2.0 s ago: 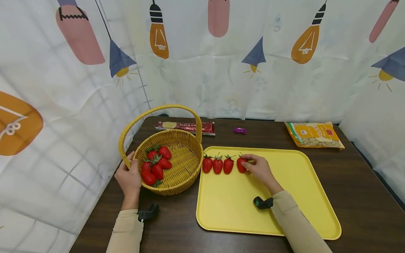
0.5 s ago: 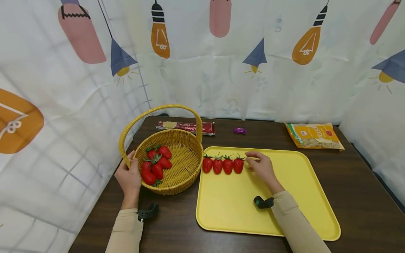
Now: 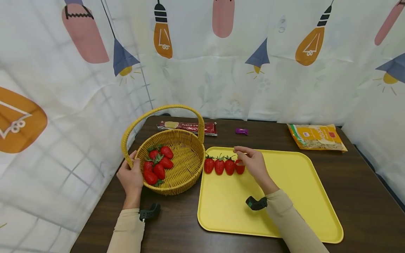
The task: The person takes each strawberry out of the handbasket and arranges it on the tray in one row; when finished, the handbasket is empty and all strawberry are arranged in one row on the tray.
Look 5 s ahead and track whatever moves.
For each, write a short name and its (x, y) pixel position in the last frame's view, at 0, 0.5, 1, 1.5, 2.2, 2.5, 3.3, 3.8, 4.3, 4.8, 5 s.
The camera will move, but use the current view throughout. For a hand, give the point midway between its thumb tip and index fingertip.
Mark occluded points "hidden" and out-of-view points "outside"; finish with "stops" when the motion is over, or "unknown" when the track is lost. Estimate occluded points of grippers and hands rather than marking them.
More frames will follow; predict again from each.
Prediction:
red strawberry: (151, 178) (151, 178) (151, 178) (151, 178) (151, 178) (151, 178) (155, 181) (170, 171) (185, 163) (200, 159) (207, 160)
right hand: (230, 151) (193, 151) (165, 159) (154, 163) (145, 169) (141, 175) (145, 184) (158, 175) (174, 165) (192, 159) (200, 158)

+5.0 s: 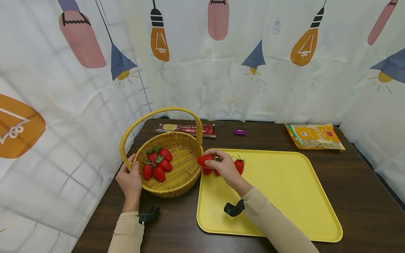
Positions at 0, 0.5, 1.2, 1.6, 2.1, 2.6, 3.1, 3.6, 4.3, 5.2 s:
red strawberry: (205, 161) (223, 165) (250, 163) (258, 161) (256, 165) (256, 168) (254, 168) (252, 167) stops
right hand: (198, 159) (219, 165) (248, 156) (256, 154) (255, 162) (252, 164) (251, 164) (249, 165) (248, 166) (255, 159)

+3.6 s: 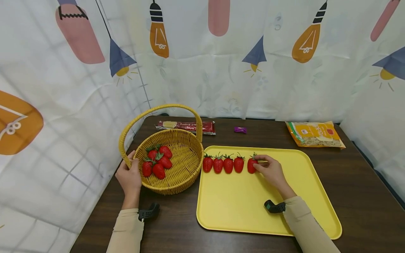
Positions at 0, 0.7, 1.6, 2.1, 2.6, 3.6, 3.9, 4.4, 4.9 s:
red strawberry: (159, 171) (159, 171) (159, 171) (159, 171) (159, 171) (159, 171) (159, 171) (159, 175) (155, 180)
right hand: (250, 163) (248, 164) (256, 157) (227, 154) (185, 155) (149, 163) (148, 162) (148, 170) (146, 180)

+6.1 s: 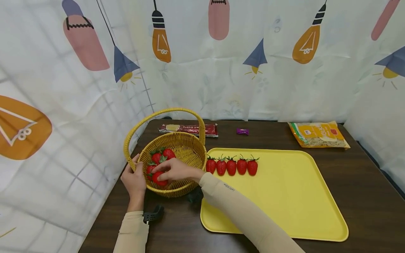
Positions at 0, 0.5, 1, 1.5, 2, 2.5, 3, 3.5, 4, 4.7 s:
red strawberry: (160, 179) (169, 172) (186, 168) (209, 167) (227, 165) (249, 163) (268, 163) (272, 166) (270, 169) (268, 167)
right hand: (147, 179) (159, 172) (176, 166) (199, 165) (219, 161) (242, 159) (262, 159) (266, 161) (264, 164) (264, 164)

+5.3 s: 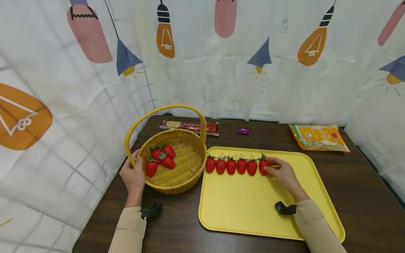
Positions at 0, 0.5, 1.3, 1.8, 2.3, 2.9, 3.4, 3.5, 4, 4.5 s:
right hand: (260, 164) (260, 164) (267, 158) (250, 154) (213, 154) (183, 154) (161, 158) (161, 160) (160, 162) (159, 163)

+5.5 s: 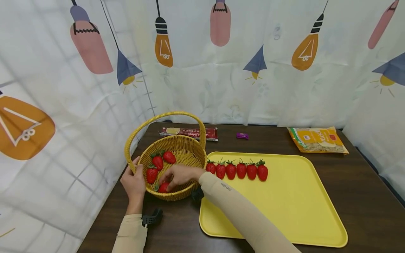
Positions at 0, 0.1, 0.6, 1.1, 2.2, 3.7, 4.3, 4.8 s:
red strawberry: (163, 188) (163, 189) (165, 188) (166, 185) (201, 168) (261, 174) (282, 169) (285, 173)
right hand: (155, 190) (156, 191) (156, 193) (156, 190) (191, 168) (254, 169) (277, 166) (280, 169)

